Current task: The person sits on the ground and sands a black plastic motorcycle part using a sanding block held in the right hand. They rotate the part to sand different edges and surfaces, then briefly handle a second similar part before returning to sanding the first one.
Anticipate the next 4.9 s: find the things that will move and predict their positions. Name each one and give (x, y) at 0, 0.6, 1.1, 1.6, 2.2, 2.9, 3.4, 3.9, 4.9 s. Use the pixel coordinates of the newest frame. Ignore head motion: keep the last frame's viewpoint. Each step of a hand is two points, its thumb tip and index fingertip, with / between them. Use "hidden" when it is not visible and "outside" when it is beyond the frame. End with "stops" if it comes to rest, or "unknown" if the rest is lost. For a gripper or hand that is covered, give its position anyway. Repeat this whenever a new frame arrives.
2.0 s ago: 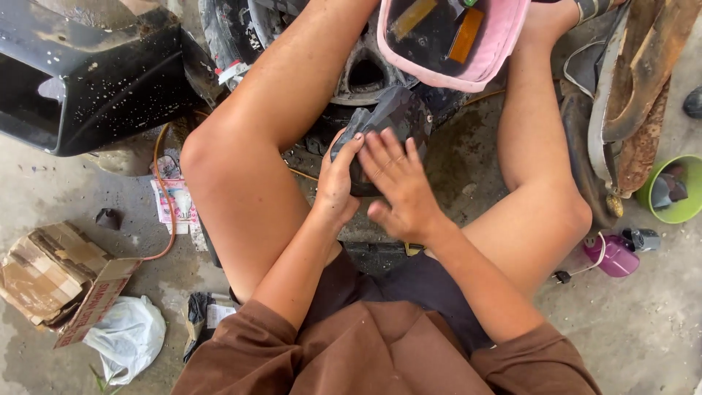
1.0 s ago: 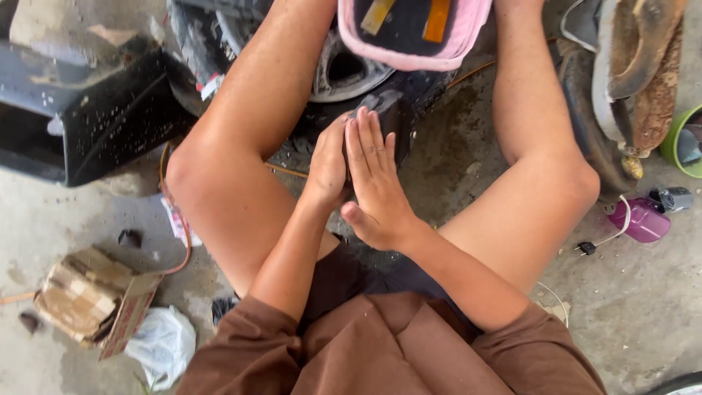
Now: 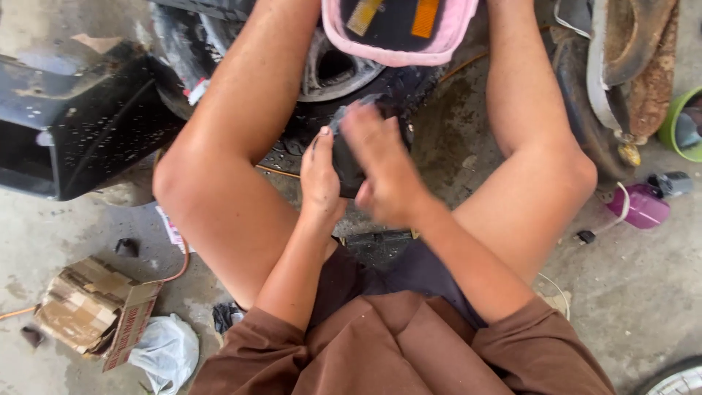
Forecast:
red sandpaper block: hidden (357, 161) (353, 166) (375, 133) (378, 124) (377, 142) (396, 153) (389, 157) (368, 118)
left hand: (330, 131)/(343, 130) (323, 139)/(337, 133) (324, 134)/(339, 129) (326, 125)/(346, 131) (328, 131)/(344, 124) (363, 141)/(353, 123) (360, 141)/(354, 124) (378, 158)/(361, 127) (328, 125)/(356, 129)
right hand: (355, 195)/(341, 121) (363, 211)/(341, 134) (359, 224)/(340, 138) (365, 160)/(368, 108) (380, 133)/(369, 98) (380, 140)/(366, 119) (412, 148)/(416, 139) (377, 187)/(395, 130) (392, 140)/(371, 98)

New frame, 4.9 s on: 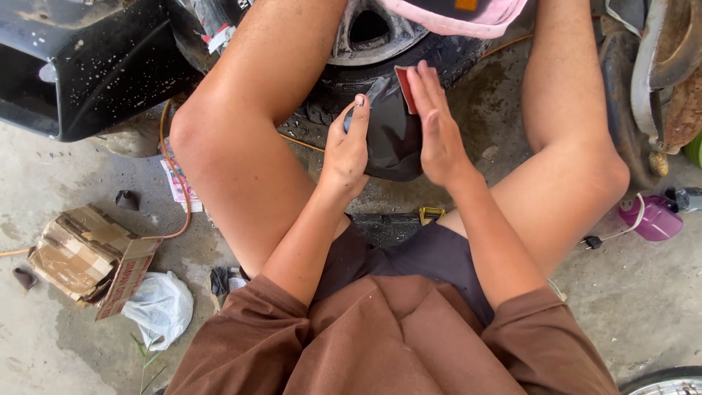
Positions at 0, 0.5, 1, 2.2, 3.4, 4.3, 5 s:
red sandpaper block: (407, 90) (406, 95) (392, 137) (378, 127) (385, 117) (386, 127) (405, 106)
left hand: (363, 93)/(390, 101) (329, 92)/(363, 89) (331, 91)/(364, 89) (339, 91)/(356, 96) (316, 93)/(372, 89) (325, 86)/(365, 88) (363, 88)/(371, 99)
right hand: (432, 116)/(411, 69) (428, 123)/(404, 70) (374, 175)/(373, 136) (386, 170)/(367, 97) (389, 176)/(367, 97) (383, 176)/(371, 105) (413, 113)/(417, 82)

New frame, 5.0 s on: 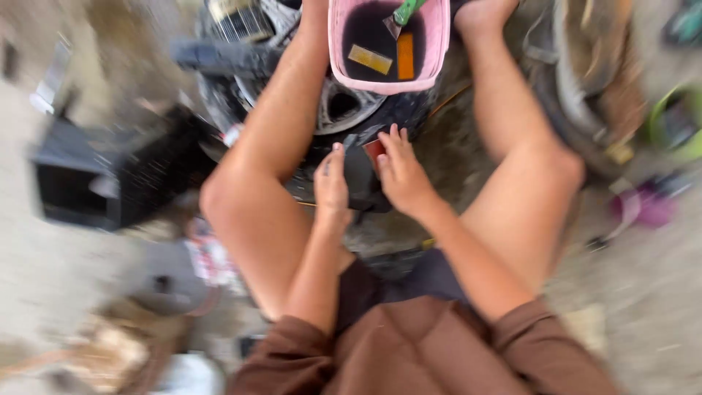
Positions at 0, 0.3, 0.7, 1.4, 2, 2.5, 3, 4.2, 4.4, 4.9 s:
red sandpaper block: (375, 154) (385, 160) (380, 145) (360, 175) (366, 159) (355, 176) (372, 160) (362, 189) (369, 178) (385, 153)
left hand: (339, 147)/(348, 155) (350, 143)/(362, 145) (343, 141)/(360, 142) (340, 143)/(351, 143) (340, 149)/(349, 148) (342, 145)/(353, 147) (343, 149)/(354, 149) (343, 147)/(349, 144) (342, 137)/(344, 140) (341, 143)/(346, 146)
right hand: (382, 157)/(379, 134) (384, 149)/(380, 131) (382, 131)/(381, 118) (362, 186)/(363, 143) (362, 173)/(367, 131) (355, 195)/(355, 143) (373, 167)/(378, 134) (360, 185)/(358, 140) (380, 156)/(380, 124) (386, 149)/(387, 124)

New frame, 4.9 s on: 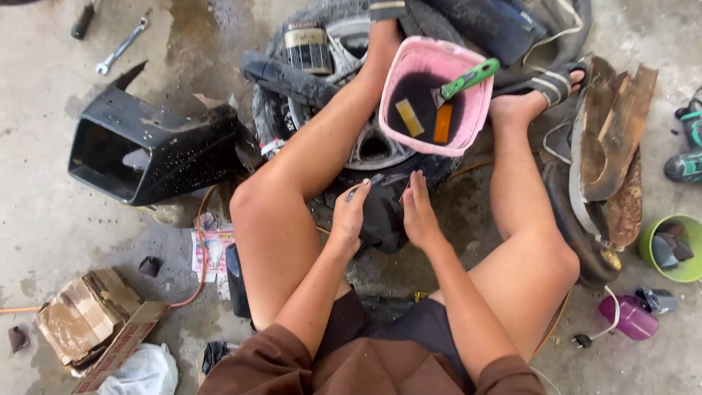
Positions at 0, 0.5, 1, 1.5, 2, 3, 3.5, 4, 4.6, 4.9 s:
red sandpaper block: (406, 197) (391, 210) (374, 225) (376, 219) (386, 210) (402, 193) (410, 191) (403, 187) (406, 185) (404, 192)
left hand: (369, 178)/(371, 182) (360, 185)/(364, 188) (370, 176)/(372, 178) (353, 188)/(372, 190) (364, 184)/(390, 184) (380, 190)/(394, 179) (373, 197)/(396, 185) (359, 186)/(384, 184) (373, 190)/(392, 184) (373, 187)/(395, 181)
right hand: (408, 194)/(413, 172) (388, 203)/(398, 176) (360, 243)/(380, 190) (376, 220)/(386, 184) (388, 210)/(396, 175) (407, 191)/(411, 173) (412, 192)/(422, 176) (400, 188)/(415, 173) (406, 186)/(417, 177) (403, 192)/(419, 178)

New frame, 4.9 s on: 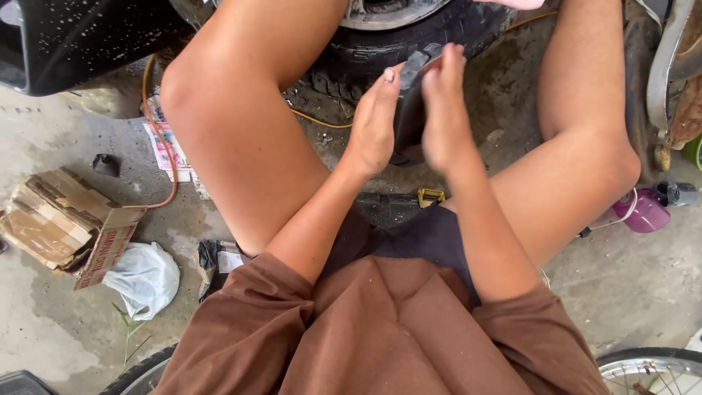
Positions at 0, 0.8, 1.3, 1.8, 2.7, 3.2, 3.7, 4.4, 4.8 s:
black plastic motorcycle cover: (411, 106) (421, 108) (411, 108) (402, 102) (413, 107) (412, 108) (419, 99) (409, 100) (419, 87)
red sandpaper block: (431, 72) (444, 67) (430, 69) (403, 92) (434, 72) (431, 75) (449, 76) (441, 69) (417, 89)
left hand: (391, 72)/(425, 58) (402, 78)/(429, 67) (385, 72)/(421, 62) (379, 71)/(408, 61) (388, 77)/(429, 66) (389, 76)/(429, 67) (403, 78)/(427, 60) (378, 66)/(406, 52) (385, 79)/(409, 61)
right hand: (433, 75)/(455, 48) (447, 67)/(460, 47) (433, 68)/(453, 40) (398, 98)/(425, 49) (435, 71)/(458, 45) (426, 79)/(453, 46) (435, 82)/(463, 42) (431, 92)/(423, 60) (418, 114)/(407, 91)

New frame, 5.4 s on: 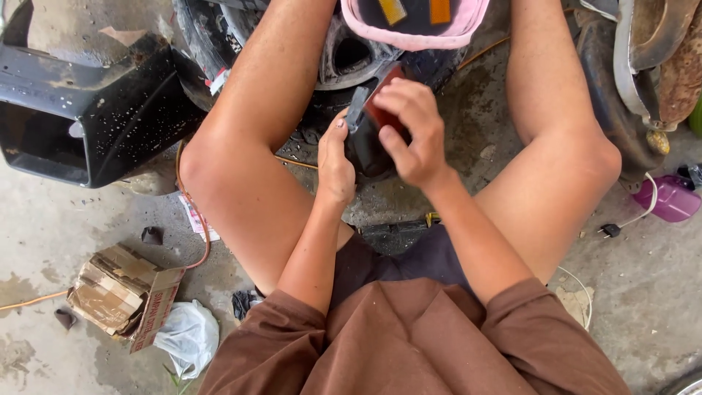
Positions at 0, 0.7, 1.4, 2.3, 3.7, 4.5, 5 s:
black plastic motorcycle cover: (373, 123) (372, 125) (372, 129) (379, 119) (405, 113) (406, 108) (413, 109)
red sandpaper block: (384, 101) (391, 103) (378, 112) (376, 118) (405, 147) (408, 141) (425, 97)
left hand: (339, 120)/(368, 103) (338, 123)/(363, 114) (363, 114)/(371, 113) (348, 119)/(372, 110) (377, 131)/(394, 116) (380, 137)/(401, 117) (395, 140)/(406, 117)
right hand: (383, 129)/(372, 102) (393, 117)/(382, 101) (375, 141)/(370, 105) (376, 139)/(367, 123) (414, 114)/(418, 109) (418, 108)/(418, 118) (429, 93)/(429, 101)

